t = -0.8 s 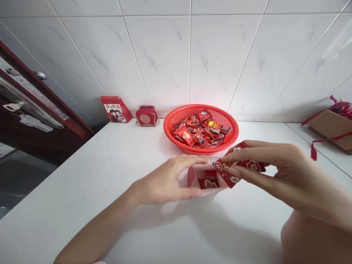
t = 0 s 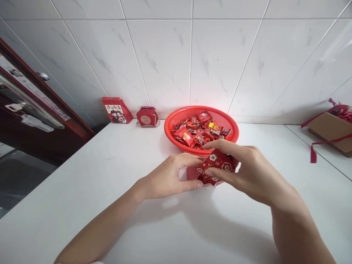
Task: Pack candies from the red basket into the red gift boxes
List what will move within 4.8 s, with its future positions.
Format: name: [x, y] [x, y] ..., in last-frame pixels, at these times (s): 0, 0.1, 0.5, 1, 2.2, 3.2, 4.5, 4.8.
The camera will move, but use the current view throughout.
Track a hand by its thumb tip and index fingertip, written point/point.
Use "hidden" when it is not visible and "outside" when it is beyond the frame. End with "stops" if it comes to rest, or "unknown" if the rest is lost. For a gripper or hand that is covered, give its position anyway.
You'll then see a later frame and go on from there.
red gift box with wedding couple picture: [197, 177] [197, 178] [202, 181] [207, 178] [214, 183] [214, 193] [213, 200] [197, 196]
red snack packet with flower pattern: [216, 166] [215, 168] [213, 172] [193, 153] [203, 201] [198, 228] hidden [201, 165]
small dark red and black candy: hidden hidden [229, 161] [237, 156] [211, 173] [210, 181] hidden hidden
left hand: [209, 185]/[214, 170] [210, 183]/[214, 181] [207, 172]/[215, 175] [180, 144]/[184, 156] [195, 190]/[193, 202] [187, 212]/[184, 228] unknown
right hand: [210, 166]/[206, 159] [209, 168]/[204, 159] [219, 178]/[206, 155] [235, 149]/[226, 154] [220, 164]/[217, 172] [221, 178]/[228, 183] [209, 181]/[214, 195] [204, 166]/[218, 175]

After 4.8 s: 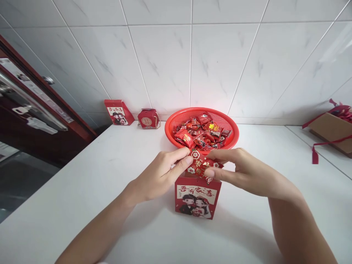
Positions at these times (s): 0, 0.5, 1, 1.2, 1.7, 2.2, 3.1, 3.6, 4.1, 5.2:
red gift box with wedding couple picture: [197, 197] [199, 198] [201, 192] [207, 179] [208, 176] [204, 174] [210, 181] [203, 172] [202, 174] [200, 177]
red snack packet with flower pattern: [201, 166] [204, 167] [205, 173] [211, 171] [209, 173] [203, 173] [203, 176] [203, 176] hidden hidden
left hand: [194, 156]/[181, 171] [188, 173]/[188, 177] [179, 173]/[192, 180] [186, 171]/[200, 170] [195, 171]/[208, 169] [194, 172]/[208, 168] [191, 165]/[203, 164] [194, 161]/[199, 164] [190, 165]/[192, 146] [188, 153]/[196, 147]
right hand: [204, 167]/[217, 176] [209, 170]/[215, 176] [216, 174]/[219, 181] [222, 172]/[222, 177] [227, 175]/[216, 182] [220, 171]/[214, 181] [230, 179]/[216, 180] [234, 171]/[223, 162] [218, 164]/[219, 162] [209, 152]/[211, 157]

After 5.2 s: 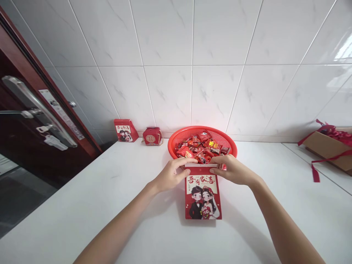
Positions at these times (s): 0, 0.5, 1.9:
left hand: [190, 169]/[198, 163] [191, 169]/[198, 164] [194, 172]/[196, 174]

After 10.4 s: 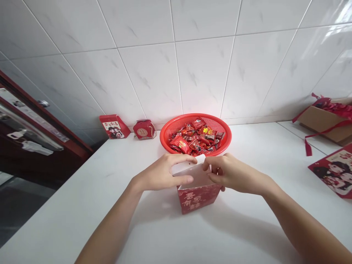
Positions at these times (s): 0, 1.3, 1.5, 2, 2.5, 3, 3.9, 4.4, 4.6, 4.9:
left hand: [193, 176]/[198, 163] [184, 144]/[189, 142] [184, 138]/[190, 137] [192, 135]/[191, 137] [199, 146]/[192, 144] [194, 133]/[195, 131] [189, 130]/[190, 130] [190, 134]/[193, 130] [190, 134]/[192, 130] [188, 130]/[186, 128]
right hand: [214, 174]/[210, 177] [211, 146]/[213, 154] [211, 145]/[211, 151] [214, 145]/[211, 151] [216, 148]/[212, 154] [215, 148]/[211, 154] [211, 135]/[210, 136] [208, 129]/[205, 131] [208, 129]/[205, 130] [205, 132]/[203, 129]

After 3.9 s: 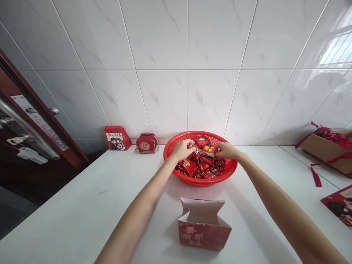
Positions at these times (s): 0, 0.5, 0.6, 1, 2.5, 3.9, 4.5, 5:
left hand: [194, 148]/[195, 148] [195, 153]/[197, 148] [195, 152]/[197, 148] [193, 148]/[191, 146] [194, 147]/[195, 146] [201, 137]/[198, 146] [206, 139]/[204, 147] [210, 146]/[207, 146]
right hand: [215, 154]/[215, 156] [213, 149]/[210, 150] [213, 149]/[210, 150] [210, 152]/[208, 148] [208, 163]/[208, 165] [204, 146]/[206, 154] [205, 150]/[209, 153] [205, 149]/[211, 154]

